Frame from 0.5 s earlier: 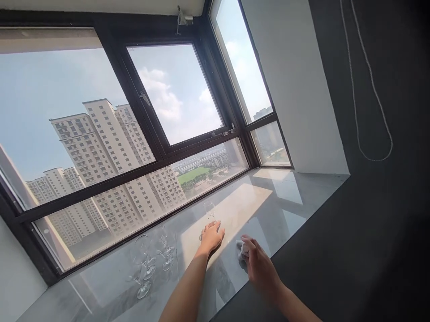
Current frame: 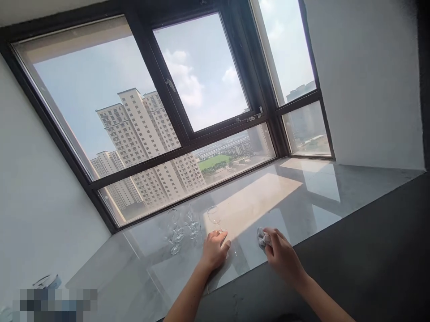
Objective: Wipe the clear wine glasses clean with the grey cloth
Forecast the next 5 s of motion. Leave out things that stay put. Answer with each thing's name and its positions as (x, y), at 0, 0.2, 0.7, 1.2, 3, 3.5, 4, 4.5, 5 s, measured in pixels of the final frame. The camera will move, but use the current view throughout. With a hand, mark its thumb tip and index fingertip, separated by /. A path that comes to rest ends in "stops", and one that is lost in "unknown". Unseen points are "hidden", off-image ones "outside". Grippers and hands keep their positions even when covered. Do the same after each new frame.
grey cloth: (263, 238) (262, 238) (262, 239) (258, 239) (255, 240) (254, 241) (245, 225) (248, 211) (244, 225)
clear wine glass: (216, 224) (195, 241) (192, 240) (189, 240) hidden (195, 236) (227, 226) (235, 225) (236, 230)
left hand: (228, 242)/(227, 233) (207, 252)/(205, 242) (202, 253)/(197, 243) (194, 251)/(193, 251) unknown
right hand: (266, 241)/(261, 232) (263, 239)/(263, 234) (269, 238)/(262, 225) (265, 244)/(258, 229) (261, 237)/(254, 223) (260, 246)/(253, 230) (250, 230)/(247, 219) (251, 216)/(249, 204) (249, 227)/(246, 213)

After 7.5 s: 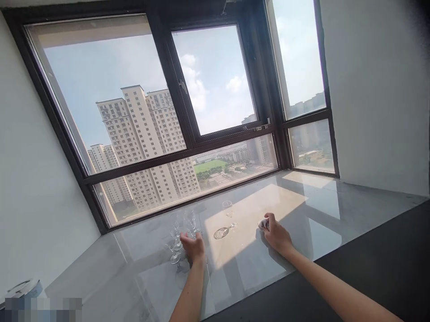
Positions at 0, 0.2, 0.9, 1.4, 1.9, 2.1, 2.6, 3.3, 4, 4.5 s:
grey cloth: (264, 224) (264, 225) (262, 226) (261, 226) (254, 223) (265, 216) (267, 218) (268, 228) (271, 230) (272, 230)
clear wine glass: (192, 232) (194, 228) (228, 218) (235, 217) (249, 230) (250, 227) (254, 228) (242, 224) (235, 217) (237, 215)
left hand: (196, 233)/(184, 229) (197, 234)/(192, 230) (234, 223)/(234, 224) (236, 223)/(238, 224) (243, 234)/(247, 236) (244, 233)/(248, 231) (251, 236)/(250, 241) (247, 233)/(247, 238) (240, 225)/(240, 226) (224, 226)/(223, 223)
right hand: (269, 226)/(265, 218) (268, 227)/(265, 218) (267, 229)/(262, 220) (268, 230)/(262, 221) (262, 228)/(255, 217) (268, 221)/(266, 209) (269, 219)/(270, 209) (268, 229)/(269, 219) (274, 233)/(271, 223) (275, 234)/(271, 224)

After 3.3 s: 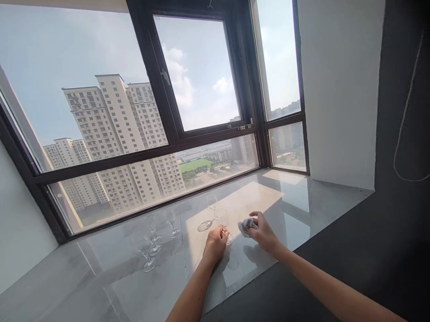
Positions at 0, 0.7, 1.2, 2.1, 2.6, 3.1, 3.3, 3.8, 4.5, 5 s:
grey cloth: (248, 225) (251, 228) (252, 228) (251, 228) (232, 254) (236, 236) (243, 227) (243, 231) (255, 231) (255, 230)
clear wine glass: (223, 224) (216, 216) (219, 214) stops
clear wine glass: (146, 256) (146, 256) (146, 256) (153, 247) (221, 248) (227, 241) (228, 240) (231, 244) (220, 234) (221, 221)
left hand: (228, 232)/(228, 237) (221, 225)/(222, 225) (205, 227)/(204, 223) (161, 249)/(158, 243) (211, 246)/(217, 237) (218, 247)/(221, 240) (218, 248)/(222, 239) (225, 249)/(226, 254) (221, 244)/(220, 248) (224, 232)/(223, 230)
right hand: (248, 227)/(249, 216) (254, 230)/(251, 220) (255, 231)/(251, 221) (254, 231)/(250, 222) (240, 263)/(229, 237) (241, 239)/(236, 219) (243, 229)/(243, 213) (242, 231)/(242, 215) (258, 234)/(254, 219) (259, 234)/(255, 220)

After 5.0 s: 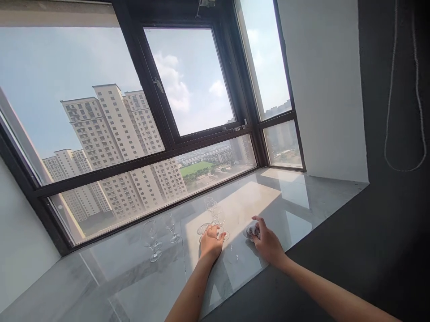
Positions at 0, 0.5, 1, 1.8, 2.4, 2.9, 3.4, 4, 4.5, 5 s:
grey cloth: (253, 231) (255, 233) (252, 232) (233, 239) (233, 243) (248, 238) (249, 239) (248, 239) (248, 239) (243, 247)
clear wine glass: (153, 247) (153, 247) (152, 244) (213, 252) (215, 250) (193, 234) (201, 215) stops
clear wine glass: (172, 228) (172, 228) (172, 228) (172, 228) (172, 228) (172, 228) (172, 228) (172, 228) (171, 225) (219, 224)
left hand: (223, 235)/(221, 233) (150, 255)/(135, 249) (157, 250)/(156, 247) (205, 255)/(210, 258) (205, 254)/(209, 257) (201, 241)/(200, 248) (206, 226)/(204, 225) (172, 232)/(162, 231) (175, 229)/(170, 227) (212, 233)/(214, 224)
right hand: (256, 234)/(252, 220) (256, 233)/(254, 221) (254, 234)/(251, 222) (238, 244)/(229, 224) (237, 245)/(231, 226) (252, 241)/(245, 224) (254, 242)/(245, 225) (254, 242)/(245, 225) (254, 242)/(245, 225) (253, 251)/(242, 235)

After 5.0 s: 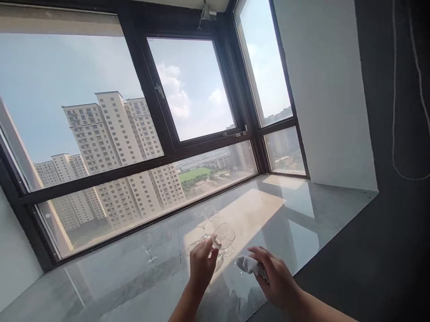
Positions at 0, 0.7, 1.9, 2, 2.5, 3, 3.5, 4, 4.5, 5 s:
grey cloth: (250, 266) (256, 241) (257, 255) (258, 255) (258, 258) (258, 258) (249, 291) (251, 253) (250, 261) (259, 249)
clear wine glass: (222, 238) (233, 248) (206, 235) stops
clear wine glass: (149, 251) (149, 251) (149, 251) (149, 251) (149, 251) (153, 244) (228, 275) (237, 276) (232, 265) (215, 255)
left hand: (214, 247)/(217, 236) (221, 250)/(227, 244) (209, 243)/(208, 244) (206, 244)/(205, 240) (147, 256)/(130, 256) (157, 250)/(156, 250) (217, 269)/(221, 261) (223, 272)/(223, 277) (220, 269)/(222, 274) (215, 260)/(216, 261)
right hand: (262, 270)/(249, 251) (256, 244)/(252, 224) (261, 256)/(253, 238) (261, 257)/(253, 239) (263, 259)/(255, 242) (263, 260)/(254, 243) (260, 296)/(245, 289) (254, 259)/(248, 240) (254, 265)/(245, 245) (265, 254)/(254, 237)

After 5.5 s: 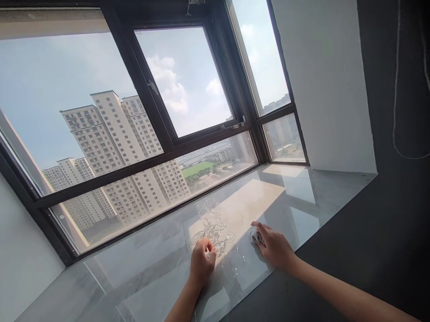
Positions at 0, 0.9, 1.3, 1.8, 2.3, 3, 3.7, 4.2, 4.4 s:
clear wine glass: (226, 227) (226, 227) (226, 227) (226, 227) (226, 227) (221, 230) (151, 269) (155, 264) (154, 270)
clear wine glass: (208, 222) (208, 222) (208, 222) (209, 226) (155, 253) stops
clear wine glass: (208, 243) (157, 243) (153, 243) stops
left hand: (212, 251)/(214, 252) (172, 260)/(170, 253) (190, 258)/(192, 247) (220, 250)/(219, 238) (168, 270)/(167, 258) (241, 254)/(236, 239) (162, 301)/(165, 279) (162, 295)/(165, 273) (161, 302)/(157, 280)

